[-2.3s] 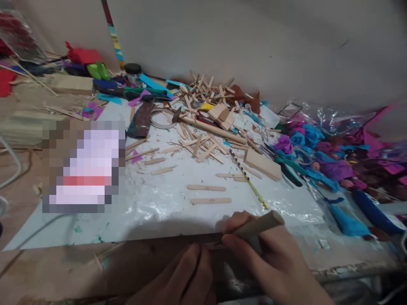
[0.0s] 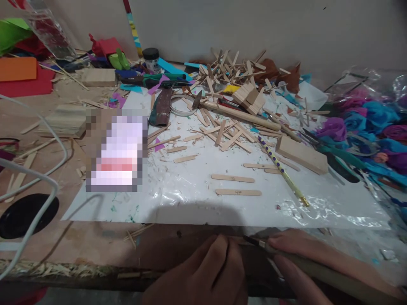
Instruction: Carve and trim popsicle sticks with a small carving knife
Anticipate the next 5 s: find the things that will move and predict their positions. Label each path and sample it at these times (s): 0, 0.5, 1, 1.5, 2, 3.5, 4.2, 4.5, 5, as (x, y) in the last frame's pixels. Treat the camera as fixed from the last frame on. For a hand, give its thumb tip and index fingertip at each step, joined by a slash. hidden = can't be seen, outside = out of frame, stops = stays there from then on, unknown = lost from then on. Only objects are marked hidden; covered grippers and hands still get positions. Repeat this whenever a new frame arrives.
left hand: (237, 272)/(237, 258) (235, 282)/(237, 263) (233, 283)/(237, 257) (232, 286)/(236, 260) (233, 286)/(237, 259) (233, 285)/(236, 261) (233, 288)/(237, 262) (234, 289)/(236, 261) (232, 285)/(236, 259)

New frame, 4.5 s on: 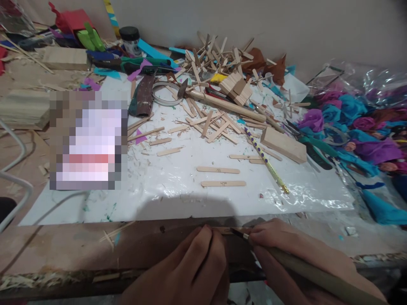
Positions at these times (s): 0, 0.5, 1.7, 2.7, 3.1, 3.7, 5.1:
carving knife with olive wooden handle: (298, 266) (298, 266) (298, 267) (319, 260) (308, 261) (303, 264) (317, 230)
wooden popsicle stick: (220, 230) (220, 230) (220, 230) (226, 231) (225, 231) (223, 231) (238, 239)
left hand: (217, 277)/(221, 250) (216, 273)/(221, 248) (216, 276)/(224, 251) (221, 274)/(225, 249) (216, 271)/(221, 249) (218, 271)/(222, 248) (226, 281)/(239, 249)
right hand: (263, 244)/(253, 244) (264, 243)/(253, 245) (258, 244)/(250, 240) (262, 239)/(259, 244) (263, 241)/(257, 243) (260, 244)/(251, 242) (260, 233)/(260, 234)

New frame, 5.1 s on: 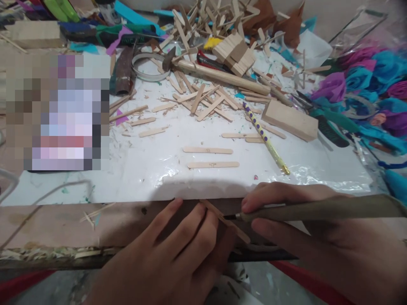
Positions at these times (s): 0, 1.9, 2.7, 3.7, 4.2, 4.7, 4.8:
carving knife with olive wooden handle: (315, 211) (288, 212) (297, 210) (291, 214) (288, 217) (300, 230) (315, 233)
wooden popsicle stick: (226, 221) (225, 226) (226, 228) stops
right hand: (247, 215)/(247, 216) (241, 221)/(243, 220) (235, 217)/(237, 224) (244, 222)/(241, 221) (239, 220)/(239, 220) (233, 225)/(234, 233) (232, 227)/(232, 234)

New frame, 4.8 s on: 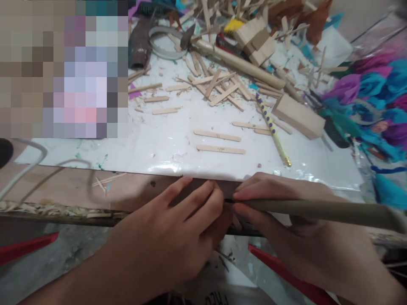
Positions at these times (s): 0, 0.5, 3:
carving knife with olive wooden handle: (315, 209) hidden (303, 211)

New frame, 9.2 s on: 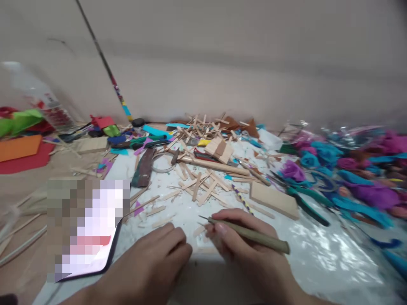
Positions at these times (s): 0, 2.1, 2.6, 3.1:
carving knife with olive wooden handle: (247, 234) hidden hidden (231, 252)
left hand: (175, 253)/(183, 266) (183, 251)/(178, 261) (184, 249)/(177, 262) (184, 247)/(177, 264)

